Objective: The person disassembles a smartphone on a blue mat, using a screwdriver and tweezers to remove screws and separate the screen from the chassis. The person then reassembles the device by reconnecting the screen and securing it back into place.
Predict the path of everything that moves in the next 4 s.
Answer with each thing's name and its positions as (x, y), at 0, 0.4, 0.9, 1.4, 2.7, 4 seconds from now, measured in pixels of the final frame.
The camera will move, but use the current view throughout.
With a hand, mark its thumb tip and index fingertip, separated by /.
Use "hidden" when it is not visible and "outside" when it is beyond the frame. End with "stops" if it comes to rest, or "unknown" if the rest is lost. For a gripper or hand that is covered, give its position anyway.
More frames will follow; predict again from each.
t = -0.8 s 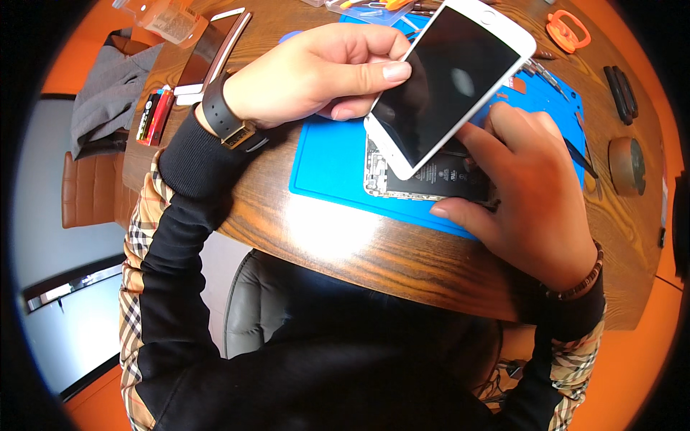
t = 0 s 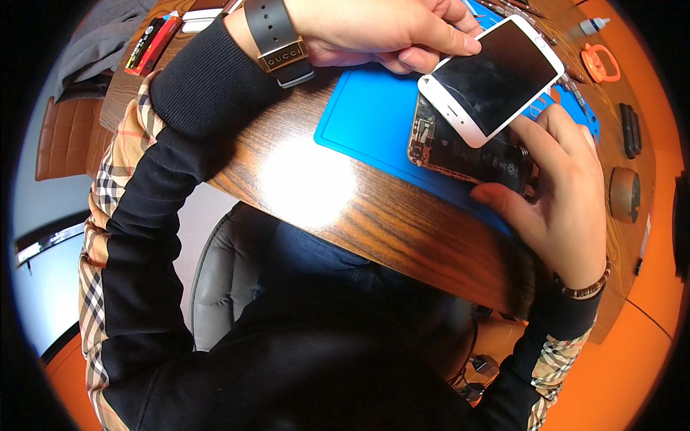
white phone screen assembly: (492, 80) (512, 89) (482, 71) (393, 26) (339, 44) (271, 37)
open phone chassis with battery: (474, 153) (460, 153) (451, 145) (438, 142) (414, 127) (414, 127)
silver precision screwdriver: hidden hidden hidden hidden (597, 199) (567, 136)
left hand: (481, 50)/(474, 70) (485, 50)/(489, 71) (452, 92)/(490, 74) (393, 153)/(437, 59) (370, 161)/(404, 49) (346, 126)/(350, 35)
right hand: (491, 190)/(516, 129) (495, 189)/(512, 130) (510, 192)/(529, 139) (525, 198)/(543, 148) (631, 159)/(573, 164) (556, 144)/(569, 141)

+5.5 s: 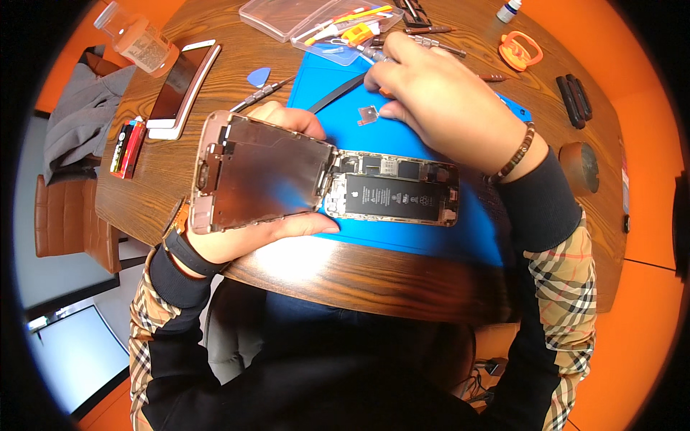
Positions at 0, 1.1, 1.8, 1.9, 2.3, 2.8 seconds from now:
white phone screen assembly: (262, 172) (292, 148) (296, 150) (295, 153) (290, 155) (309, 163)
silver precision screwdriver: (375, 58) (529, 221) (506, 232) stops
black curved tweezers: (507, 158) (507, 158) (507, 158) (507, 158) (512, 165) (544, 180)
left hand: (335, 222)/(317, 146) (353, 213)/(345, 134) (354, 226)/(353, 141) (353, 224)/(353, 141) (349, 223)/(351, 143) (351, 232)/(350, 147)
right hand: (385, 99)/(384, 80) (530, 230)/(536, 218) (519, 236)/(527, 218) (528, 217)/(535, 199) (517, 177)/(523, 165) (555, 192)/(558, 186)

